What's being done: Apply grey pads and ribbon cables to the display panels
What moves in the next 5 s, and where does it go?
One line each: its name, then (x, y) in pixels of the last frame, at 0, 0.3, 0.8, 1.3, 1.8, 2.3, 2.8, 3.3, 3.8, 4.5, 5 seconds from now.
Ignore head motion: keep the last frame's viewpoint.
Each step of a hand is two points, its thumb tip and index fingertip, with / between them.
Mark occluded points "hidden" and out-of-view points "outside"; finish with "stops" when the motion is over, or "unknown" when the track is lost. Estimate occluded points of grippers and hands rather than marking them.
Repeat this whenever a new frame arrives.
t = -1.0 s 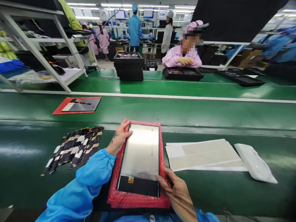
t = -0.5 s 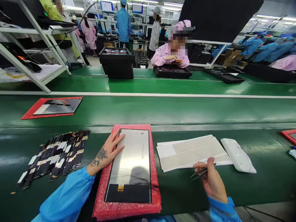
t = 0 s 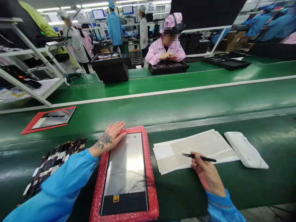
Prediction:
black tweezers: (200, 158) (199, 156) (197, 162) (196, 161) (206, 182) (184, 176) (160, 197) (172, 207) (171, 208) (171, 207) (172, 197)
grey pad: (167, 164) (167, 164) (167, 164) (167, 164) (171, 181) (151, 177) (137, 194) (140, 194) (136, 197) (137, 200) (138, 190)
left hand: (125, 134)/(126, 126) (128, 136)/(130, 133) (168, 169)/(186, 160) (164, 167)/(180, 157) (171, 161)/(182, 157) (130, 169)/(129, 180) (117, 185)/(118, 199) (122, 199)/(118, 208) (112, 186)/(118, 196) (117, 200)/(115, 202) (117, 191)/(114, 191)
right hand: (196, 153)/(190, 154) (193, 154)/(188, 151) (192, 158)/(191, 160) (191, 158)/(191, 160) (197, 181)/(199, 182) (175, 175)/(182, 171) (150, 198)/(161, 191) (164, 207)/(169, 200) (160, 209)/(168, 202) (160, 208)/(169, 199) (162, 195)/(168, 190)

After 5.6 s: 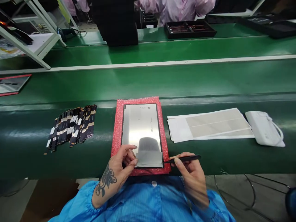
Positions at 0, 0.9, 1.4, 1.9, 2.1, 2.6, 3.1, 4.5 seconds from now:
left hand: (135, 159)/(135, 150) (135, 161)/(138, 153) (135, 161)/(138, 153) (136, 161)/(141, 155) (135, 161)/(141, 156) (136, 161)/(140, 156) (136, 161)/(140, 157) (126, 175)/(131, 167)

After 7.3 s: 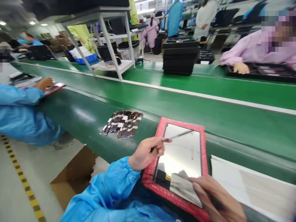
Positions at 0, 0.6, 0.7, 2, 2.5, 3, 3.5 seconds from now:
black tweezers: (215, 202) (206, 181) (206, 178) (177, 174) (177, 175) (179, 175) (218, 192)
black ribbon cable: (171, 139) (202, 157) (195, 160) (178, 147) (178, 147) (176, 149) (184, 95)
left hand: (162, 139)/(167, 143) (198, 165)/(197, 162) (191, 163)/(192, 161) (161, 185)/(168, 183) (162, 184)/(169, 183) (163, 186)/(170, 179) (154, 161)/(150, 167)
right hand: (190, 185)/(183, 182) (183, 172)/(186, 185) (183, 171)/(188, 185) (172, 171)/(171, 178) (172, 172)/(172, 180) (175, 168)/(177, 170) (202, 180)/(204, 188)

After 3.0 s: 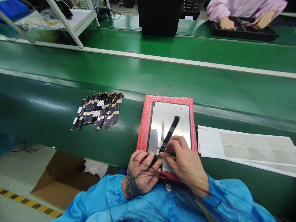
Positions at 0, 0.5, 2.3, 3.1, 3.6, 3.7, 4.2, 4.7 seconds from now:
display panel on red bubble wrap: (169, 136) (170, 138) (169, 61) stops
black tweezers: (170, 154) (206, 160) outside (287, 167) (285, 167) (286, 167) (292, 183) outside
grey pad: (236, 152) (236, 152) (236, 152) (236, 152) (236, 152) (237, 153) (245, 154) (252, 167)
black ribbon cable: (169, 136) (174, 56) stops
left hand: (156, 169)/(162, 161) (143, 148)/(140, 154) (181, 86)/(180, 83) (216, 154)/(243, 146) (216, 154)/(242, 145) (216, 154)/(242, 145) (213, 153)/(241, 144) (241, 154)/(260, 148)
right hand: (166, 148)/(168, 149) (192, 153)/(193, 157) (294, 168)/(277, 162) (276, 160)/(269, 161) (276, 160)/(267, 161) (277, 160)/(269, 161) (272, 171)/(267, 172) outside

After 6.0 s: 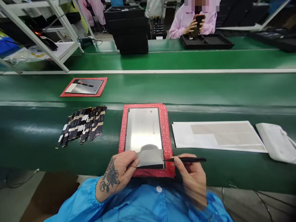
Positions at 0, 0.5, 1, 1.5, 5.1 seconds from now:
left hand: (136, 159)/(133, 168) (138, 160)/(135, 170) (138, 161)/(135, 169) (138, 160)/(136, 169) (85, 133)/(83, 139)

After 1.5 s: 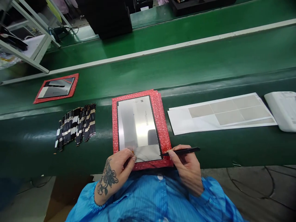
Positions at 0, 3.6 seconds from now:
grey pad: (148, 153) (150, 147)
left hand: (133, 155)/(133, 164) (80, 135)/(79, 141)

